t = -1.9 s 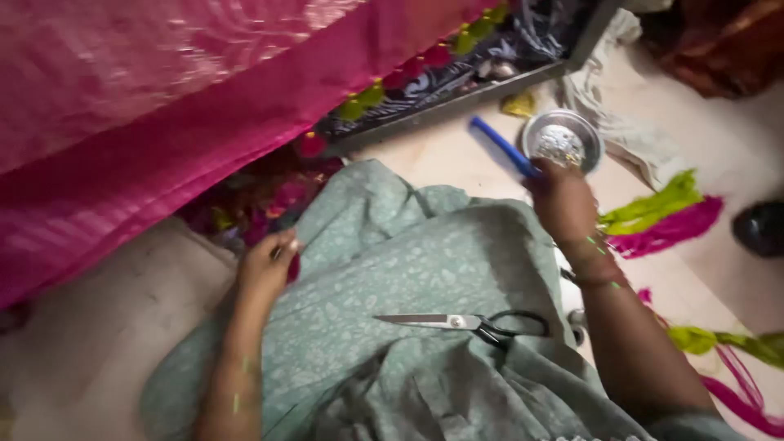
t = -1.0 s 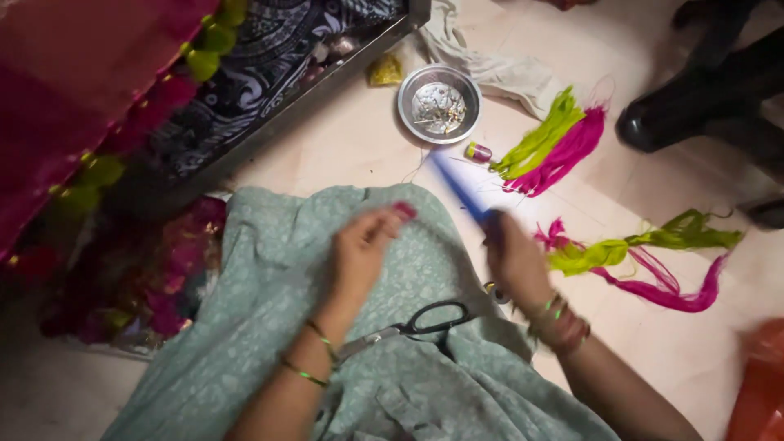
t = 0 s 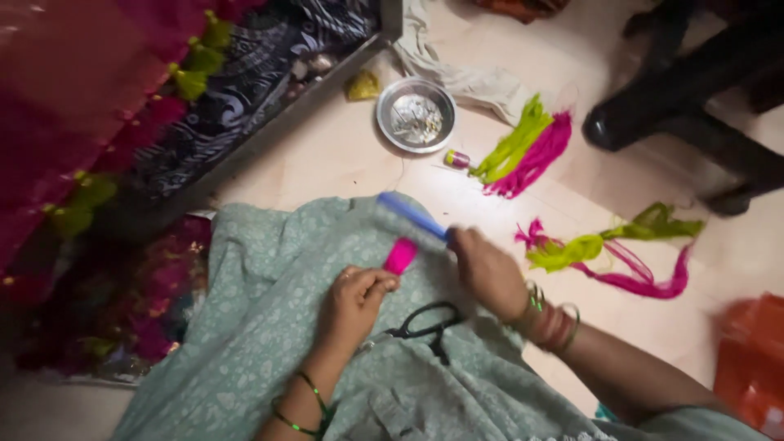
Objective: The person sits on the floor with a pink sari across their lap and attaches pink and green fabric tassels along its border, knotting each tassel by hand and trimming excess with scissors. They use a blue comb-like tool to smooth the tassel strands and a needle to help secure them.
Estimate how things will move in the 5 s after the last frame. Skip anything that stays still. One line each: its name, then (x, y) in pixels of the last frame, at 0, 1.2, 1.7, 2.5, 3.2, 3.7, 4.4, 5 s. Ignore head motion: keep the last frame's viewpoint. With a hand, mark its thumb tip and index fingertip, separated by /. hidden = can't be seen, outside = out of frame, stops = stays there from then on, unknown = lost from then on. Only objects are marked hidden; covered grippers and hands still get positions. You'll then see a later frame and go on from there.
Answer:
blue comb: (419, 220) (355, 397) stops
pink thread tassel: (399, 256) (217, 335) (226, 350) (239, 371) (180, 349) (166, 311) (190, 314) (193, 293)
pink sari: (67, 80) outside outside outside outside outside outside outside
needle: hidden hidden hidden hidden (162, 246) (181, 190) hidden hidden
left hand: (389, 282)/(391, 283) (174, 317)/(175, 297) (182, 313)/(206, 313) (177, 294)/(225, 313) (133, 307)/(190, 284) (139, 306)/(175, 282) (192, 299)/(217, 287) (151, 304)/(157, 273)
right hand: (456, 277)/(449, 258) (234, 269)/(221, 279) (252, 258)/(239, 269) (205, 320)/(195, 303) (170, 276)/(163, 274) (173, 181)/(179, 169) (246, 311)/(221, 292) (204, 291)/(190, 296)

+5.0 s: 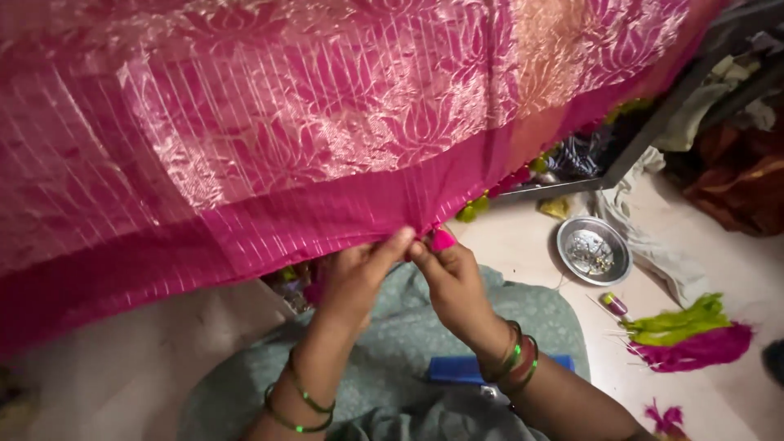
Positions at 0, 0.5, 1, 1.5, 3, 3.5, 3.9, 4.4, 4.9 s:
blue comb: (484, 370) (484, 370) (482, 371) (424, 283) (436, 409) stops
pink thread tassel: (413, 244) (398, 244) (398, 247) (386, 250) (403, 248) (409, 252) (407, 242) (408, 245) (402, 248)
pink sari: (318, 135) (314, 136) (326, 141) (292, 131) (308, 133) (321, 130) (336, 137) (329, 132) (313, 145)
gold tying thread: hidden hidden hidden hidden hidden hidden (575, 5) (497, 69) (461, 165)
left hand: (402, 234)/(409, 220) (413, 254)/(392, 233) (399, 229)/(387, 252) (388, 229)/(396, 235) (407, 264)/(421, 272) (398, 246)/(411, 242) (408, 249)/(406, 237) (406, 247)/(412, 248) (388, 239)/(400, 240)
right hand: (414, 248)/(400, 246) (406, 232)/(398, 245) (497, 381)/(479, 353) (478, 306)/(437, 273) (422, 238)/(414, 257) (430, 257)/(423, 260) (606, 58)/(606, 51) (530, 192)/(547, 203) (658, 322)/(635, 327)

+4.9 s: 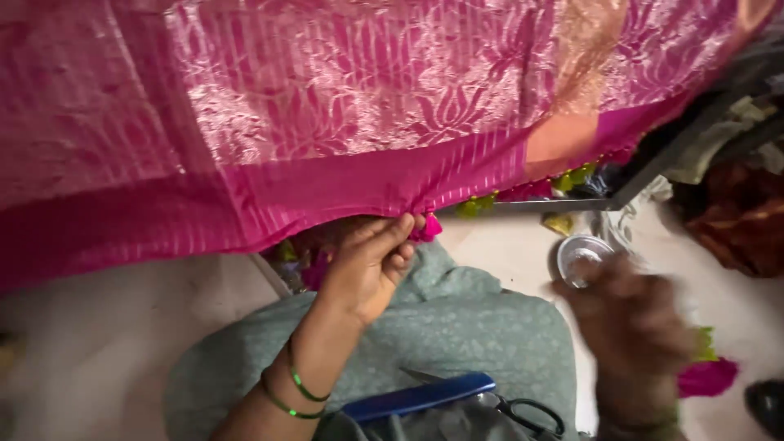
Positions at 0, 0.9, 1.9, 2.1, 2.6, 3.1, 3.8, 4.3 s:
pink sari: (337, 116) (339, 120) (307, 104) (314, 102) (334, 106) (338, 104) (357, 105) (348, 108)
gold tying thread: (488, 150) (423, 273) hidden hidden hidden hidden hidden hidden
left hand: (402, 220)/(413, 222) (414, 225)/(427, 231) (396, 242)/(400, 220) (413, 233)/(405, 232) (414, 237)/(415, 235) (428, 229)/(421, 229) (427, 234)/(423, 231) (421, 230)/(415, 225)
right hand: (665, 325)/(642, 326) (421, 294)/(428, 257) (401, 207)/(402, 198) (408, 205)/(404, 194) (458, 258)/(445, 255) (427, 215)/(431, 202) (422, 215)/(416, 209) (437, 215)/(432, 220)

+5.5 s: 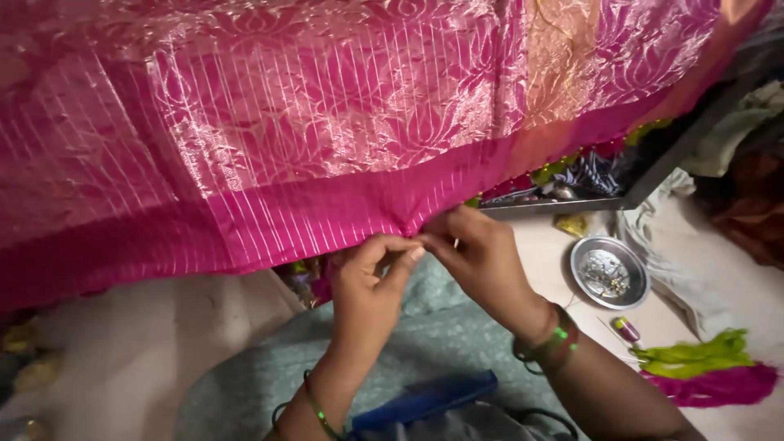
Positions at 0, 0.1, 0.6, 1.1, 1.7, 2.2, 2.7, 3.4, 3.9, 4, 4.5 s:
pink thread tassel: hidden hidden hidden hidden hidden (403, 240) (415, 243) hidden hidden hidden (381, 245)
pink sari: (337, 129) (336, 128) (333, 137) (335, 139) (339, 131) (341, 117) (340, 112) (332, 126) (332, 114) (333, 115) (336, 132)
gold tying thread: hidden hidden hidden (413, 259) (416, 245) (413, 234) (413, 229) (391, 223) (421, 248) hidden hidden
left hand: (417, 252)/(415, 245) (418, 252)/(416, 245) (408, 256)/(405, 252) (404, 258)/(403, 256) (422, 271)/(420, 251) (386, 244)/(396, 222) (398, 222)/(393, 225) (390, 244)/(393, 240) (408, 253)/(406, 249) (414, 256)/(410, 250) (362, 235)/(359, 239)
right hand: (426, 240)/(428, 230) (437, 263)/(435, 256) (424, 252)/(413, 218) (425, 257)/(422, 247) (423, 259)/(422, 257) (431, 242)/(432, 235) (450, 243)/(427, 231) (409, 246)/(400, 234) (429, 262)/(419, 240) (431, 249)/(426, 242) (452, 242)/(456, 240)

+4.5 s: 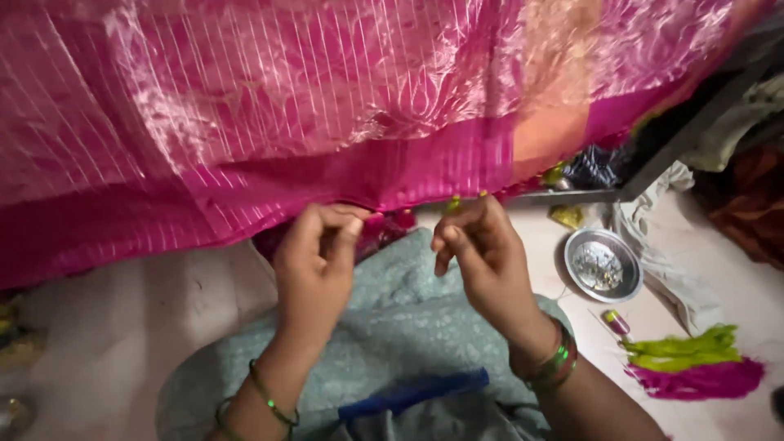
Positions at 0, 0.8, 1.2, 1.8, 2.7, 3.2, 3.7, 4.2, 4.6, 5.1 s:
black-handled scissors: (520, 414) (531, 414) (548, 377) (482, 298) (526, 234) (536, 269) (506, 374) (506, 374) (518, 377) (569, 383)
pink thread tassel: (374, 229) (393, 222) (399, 235) (382, 224) (373, 232) (378, 230) (378, 230) (378, 230) (398, 211) (394, 222)
pink sari: (331, 110) (326, 125) (326, 125) (326, 125) (326, 125) (326, 125) (326, 125) (326, 125) (326, 125) (333, 124)
gold tying thread: hidden hidden (393, 222) (375, 232) (377, 245) hidden hidden hidden hidden hidden
left hand: (356, 220)/(352, 223) (380, 228)/(380, 228) (386, 235)/(381, 235) (367, 237)/(365, 239) (373, 264)/(370, 256) (362, 289)/(362, 285) (443, 320)/(441, 317) (357, 203)/(353, 205) (409, 233)/(404, 230) (398, 217)/(409, 218)
right hand: (449, 229)/(454, 228) outside/(567, 435) (594, 434)/(561, 403) (512, 359)/(523, 345) (587, 275)/(601, 242) (581, 290)/(585, 270) (471, 344)/(450, 312) (598, 267)/(605, 269) (546, 420)/(532, 392) (587, 410)/(578, 403)

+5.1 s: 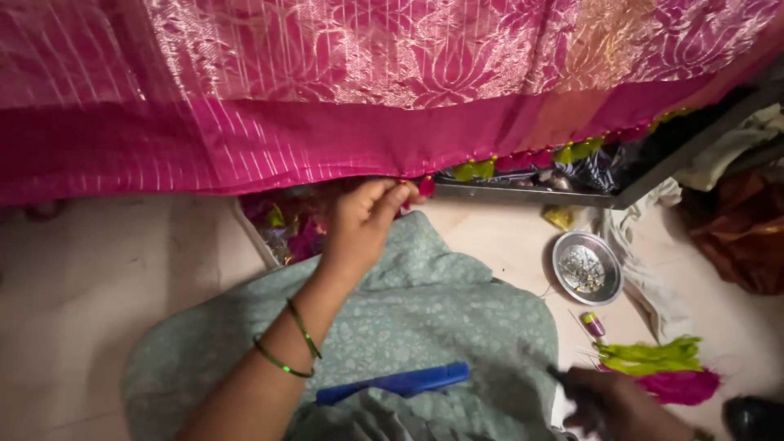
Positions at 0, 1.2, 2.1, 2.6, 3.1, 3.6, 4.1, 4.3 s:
black-handled scissors: (557, 374) (503, 343) (492, 407) (509, 391) (489, 394) stops
pink thread tassel: (403, 190) (393, 185) (400, 164) stops
green thread tassel: hidden hidden hidden hidden hidden hidden (587, 314) (473, 329)
pink sari: (343, 86) (329, 78) (355, 113) stops
left hand: (404, 189)/(414, 192) (392, 169)/(399, 148) (391, 227)/(393, 238) (364, 233)/(359, 231) (368, 272)/(364, 267) (350, 176)/(357, 157) (432, 237)/(436, 231) (487, 302)/(496, 289)
right hand: (569, 402)/(560, 395) (537, 385)/(536, 353) (521, 439)/(509, 413) (520, 421)/(517, 402) (579, 341)/(587, 328) (604, 338)/(615, 326) (637, 319)/(639, 304) (511, 304)/(510, 291)

